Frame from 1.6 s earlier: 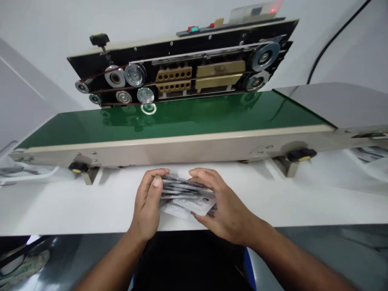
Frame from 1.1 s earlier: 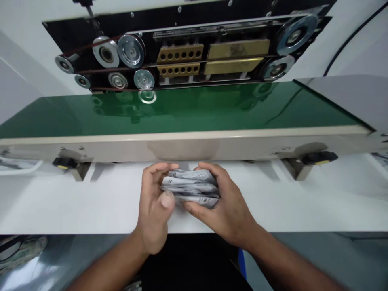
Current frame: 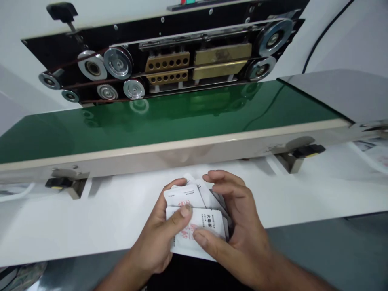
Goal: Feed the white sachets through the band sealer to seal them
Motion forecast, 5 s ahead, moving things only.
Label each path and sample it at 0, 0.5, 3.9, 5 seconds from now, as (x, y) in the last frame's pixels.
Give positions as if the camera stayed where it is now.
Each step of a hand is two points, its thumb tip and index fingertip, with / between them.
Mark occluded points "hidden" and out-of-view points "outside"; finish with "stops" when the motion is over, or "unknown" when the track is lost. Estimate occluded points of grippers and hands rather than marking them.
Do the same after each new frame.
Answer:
stack of white sachets: (195, 220) (197, 221) (182, 200) (179, 198)
white sachet with red print: hidden (203, 201) (89, 95) (89, 95)
left hand: (188, 201)/(181, 180) (181, 195)/(182, 184) (177, 188)/(187, 177) (175, 186)/(173, 176)
right hand: (201, 226)/(214, 188) (208, 196)/(220, 176) (196, 202)/(200, 179) (201, 203)/(226, 173)

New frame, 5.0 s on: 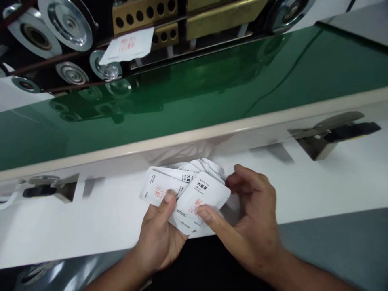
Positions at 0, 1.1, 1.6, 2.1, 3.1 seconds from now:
stack of white sachets: (179, 196) hidden hidden (186, 200) (180, 193)
white sachet with red print: (202, 200) outside (334, 4) outside outside
white sachet with red print: hidden hidden hidden (196, 223) (224, 205)

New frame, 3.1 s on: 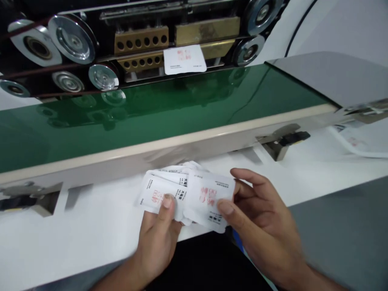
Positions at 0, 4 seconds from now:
stack of white sachets: (170, 194) (177, 218)
white sachet with red print: (209, 200) outside
left hand: (168, 191)/(165, 168) (170, 211)/(167, 187)
right hand: (220, 195)/(230, 173) (194, 187)/(208, 142)

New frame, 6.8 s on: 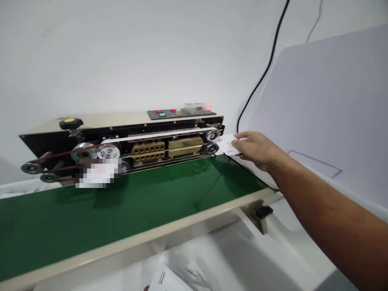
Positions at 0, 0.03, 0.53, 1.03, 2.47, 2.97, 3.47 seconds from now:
white sachet with red print: (229, 145) (227, 145) (188, 172) stops
white sachet with red print: hidden hidden outside outside hidden hidden (210, 149)
right hand: (227, 140)/(228, 140) (225, 141)/(225, 140) (179, 271)/(179, 242) outside/(168, 260) unknown

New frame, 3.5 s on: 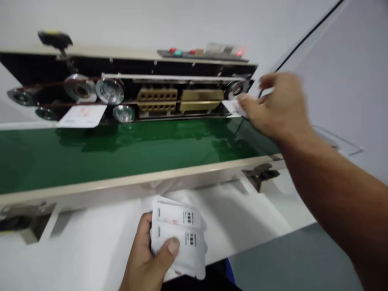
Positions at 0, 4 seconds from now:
white sachet with red print: (235, 107) (36, 117)
right hand: (238, 101)/(246, 92) (238, 134)/(255, 109)

